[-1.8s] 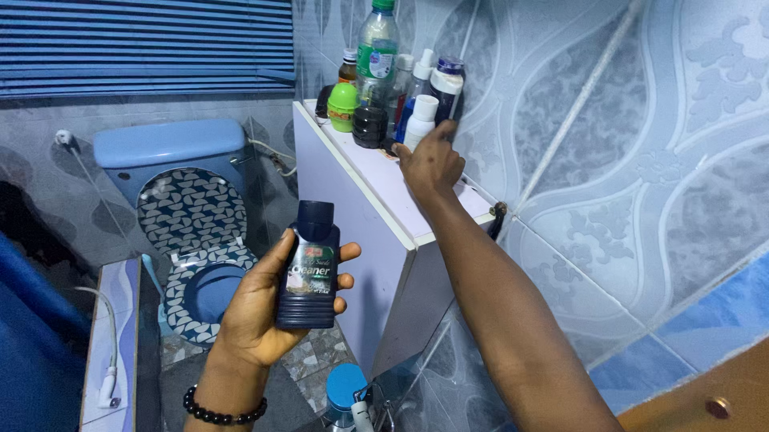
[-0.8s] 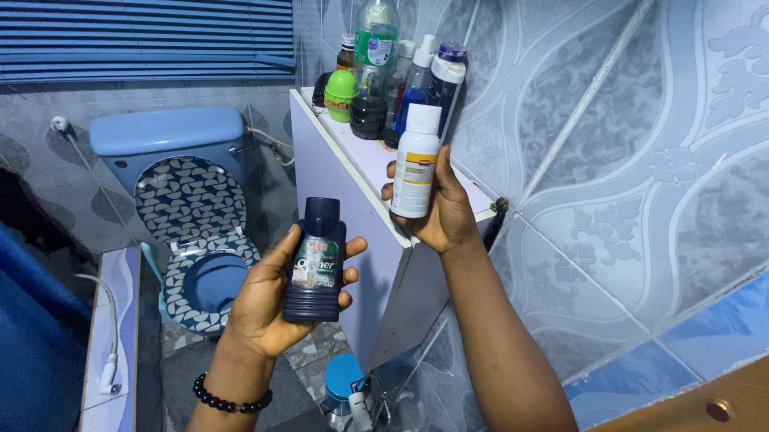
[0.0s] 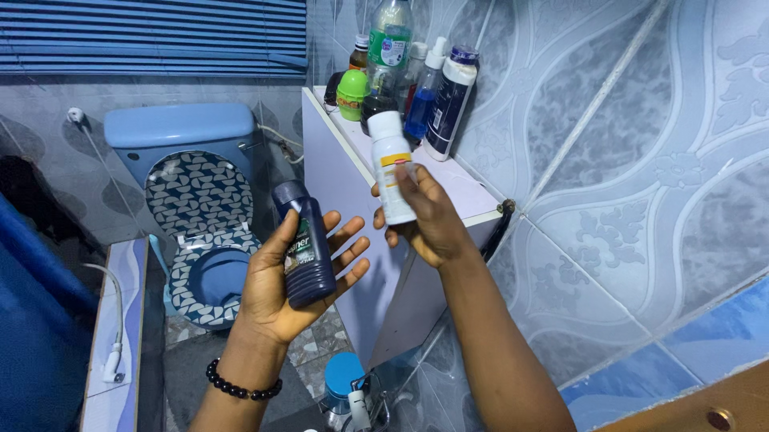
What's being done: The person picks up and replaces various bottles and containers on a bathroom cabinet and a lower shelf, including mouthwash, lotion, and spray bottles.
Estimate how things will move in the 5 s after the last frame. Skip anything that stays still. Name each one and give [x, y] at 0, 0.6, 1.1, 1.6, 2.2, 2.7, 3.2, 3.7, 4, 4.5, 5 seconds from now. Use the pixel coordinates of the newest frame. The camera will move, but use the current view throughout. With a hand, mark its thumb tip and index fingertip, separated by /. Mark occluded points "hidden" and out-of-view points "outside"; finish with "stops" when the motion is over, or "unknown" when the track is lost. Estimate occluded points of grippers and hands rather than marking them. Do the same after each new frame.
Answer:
dark navy cleaner bottle: [303, 245] [306, 244] [231, 327] [197, 390] outside outside outside outside outside outside outside
white spray can with orange label: [393, 169] [362, 210] [298, 332] [262, 375] [268, 394] [284, 408] [299, 425] outside outside outside outside
left hand: [288, 216]/[336, 221] [288, 213]/[340, 216] [247, 299]/[251, 309] [213, 384]/[193, 378] outside outside outside outside outside outside [56, 372]/[147, 322]
right hand: [403, 165]/[386, 170] [375, 203]/[362, 199] [297, 344]/[307, 257] [255, 381]/[265, 347] [263, 405]/[273, 376] [282, 416]/[288, 393] [304, 429]/[301, 414] outside outside/[306, 431] [285, 419]/[282, 408] [223, 339]/[235, 318]

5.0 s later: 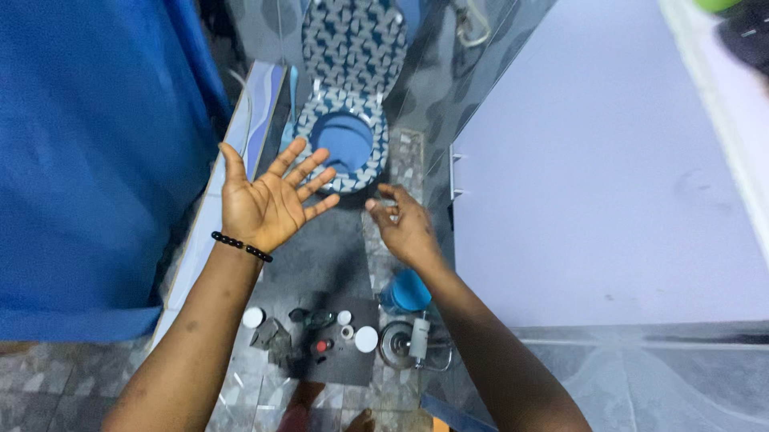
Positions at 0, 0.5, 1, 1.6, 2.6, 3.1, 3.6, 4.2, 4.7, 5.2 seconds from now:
white and navy bottle with purple cap: outside outside outside outside outside outside outside outside outside [574, 217]
left hand: [219, 146]/[307, 142] outside outside outside outside outside outside outside outside [712, 179]/[616, 109]
right hand: [368, 204]/[382, 187] [641, 83]/[573, 53] outside outside outside outside outside outside outside [622, 177]/[556, 154]

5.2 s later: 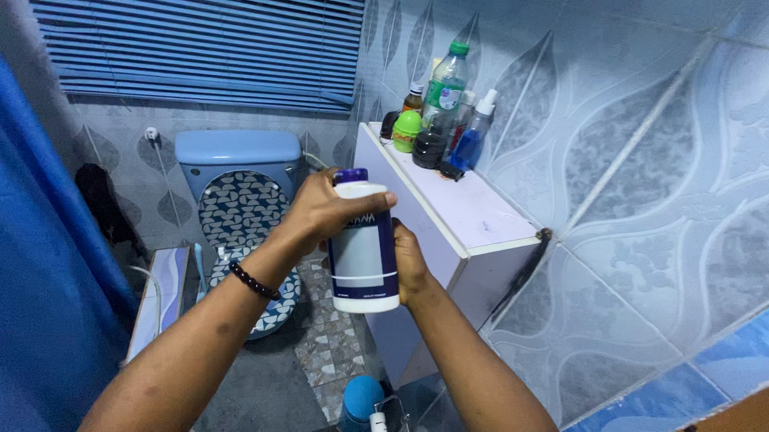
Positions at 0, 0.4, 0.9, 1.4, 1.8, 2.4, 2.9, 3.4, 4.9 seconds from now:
white and navy bottle with purple cap: [362, 244] [324, 283] [326, 347] [344, 430] outside outside outside outside hidden
left hand: [389, 202]/[359, 190] [355, 251]/[326, 230] [354, 335]/[334, 295] [315, 399]/[297, 380] [288, 423]/[271, 419] outside outside [274, 413]/outside [320, 133]/[370, 160]
right hand: [380, 217]/[347, 220] [345, 274]/[336, 251] [324, 352]/[337, 310] outside/[355, 399] outside outside outside outside [420, 166]/[423, 153]

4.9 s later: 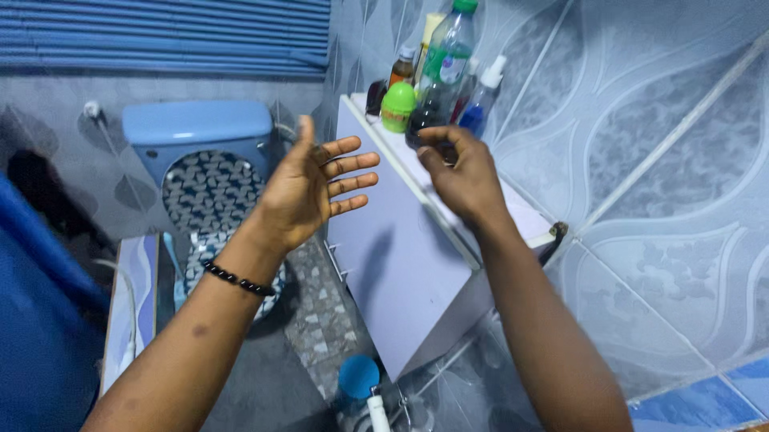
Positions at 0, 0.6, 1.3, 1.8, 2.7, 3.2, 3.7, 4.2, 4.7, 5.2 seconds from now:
green-capped plastic bottle of dark liquid: [442, 74] [441, 60] [417, 64] [402, 98] [358, 111] [354, 117] [409, 177] [444, 301] [341, 412] outside
small black clipper comb: hidden [446, 135] [470, 132] [433, 129] [384, 124] [381, 129] [443, 192] [476, 311] hidden hidden
spray bottle of blue liquid: [481, 102] [481, 102] [481, 102] [481, 102] [472, 113] [480, 115] [478, 161] [492, 277] [410, 385] outside
left hand: [301, 119]/[360, 144] [443, 98]/[413, 56] [436, 100]/[411, 70] [405, 125]/[420, 116] [370, 144]/[369, 133] [370, 152]/[368, 135] [421, 208]/[415, 188] [443, 314]/[432, 283] [359, 410]/[349, 369] outside
right hand: [420, 150]/[422, 133] [443, 154]/[452, 129] [477, 137]/[478, 131] [439, 128]/[445, 123] [449, 114]/[487, 119] [467, 116]/[493, 113] [480, 158]/[482, 163] [504, 283]/[499, 264] [407, 398]/[407, 366] outside

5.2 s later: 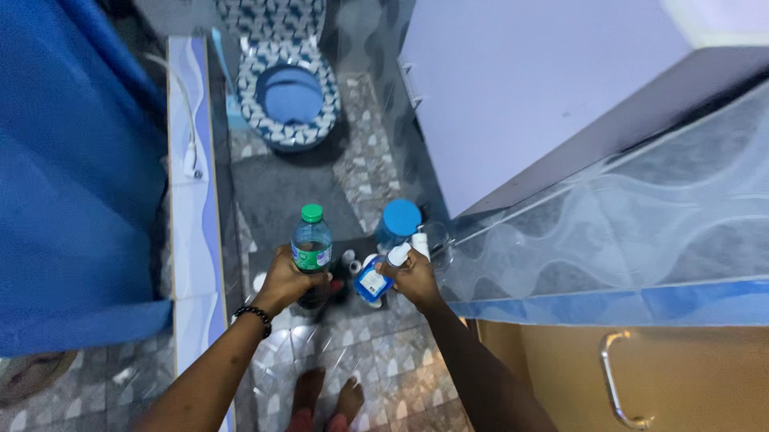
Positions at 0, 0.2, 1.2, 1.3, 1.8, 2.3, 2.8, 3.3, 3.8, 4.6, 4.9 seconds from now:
green-capped plastic bottle of dark liquid: [311, 257] [296, 268] [329, 309] [334, 311] [338, 312] [319, 314] stops
spray bottle of blue liquid: [379, 275] [367, 284] [357, 312] [357, 312] [360, 313] [356, 300] [349, 305] stops
left hand: [329, 278]/[322, 259] [322, 292]/[313, 279] [345, 341]/[327, 312] [348, 342]/[334, 314] [350, 340]/[334, 309] [331, 344]/[315, 306] [310, 285]/[299, 293] [206, 148]/[299, 135] outside outside outside
right hand: [377, 267]/[384, 264] [369, 285]/[384, 271] [363, 321]/[362, 303] [363, 324]/[362, 304] [362, 320]/[360, 301] [358, 312]/[362, 288] [358, 304]/[362, 280] [399, 181]/[396, 175] outside outside outside

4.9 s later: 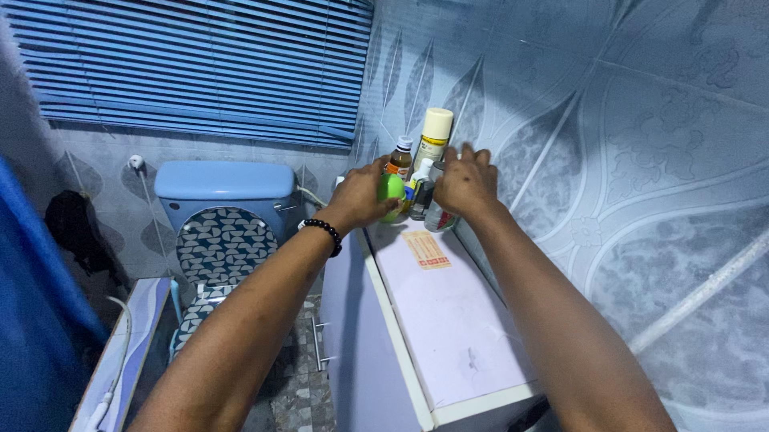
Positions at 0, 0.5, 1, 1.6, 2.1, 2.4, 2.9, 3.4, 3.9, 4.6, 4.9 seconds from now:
small lime green container: [392, 196] [400, 202] [389, 226] [338, 400] outside outside outside outside outside outside outside
clear bottle with red label: [441, 210] [445, 207] [451, 246] outside outside outside outside outside outside outside outside
left hand: [398, 208]/[385, 158] [403, 229]/[394, 180] [401, 243]/[385, 195] [347, 423]/[374, 315] outside outside outside outside outside outside outside
right hand: [440, 185]/[452, 152] [448, 181]/[462, 150] [457, 192]/[503, 153] [441, 339]/[536, 258] outside outside outside outside outside outside outside

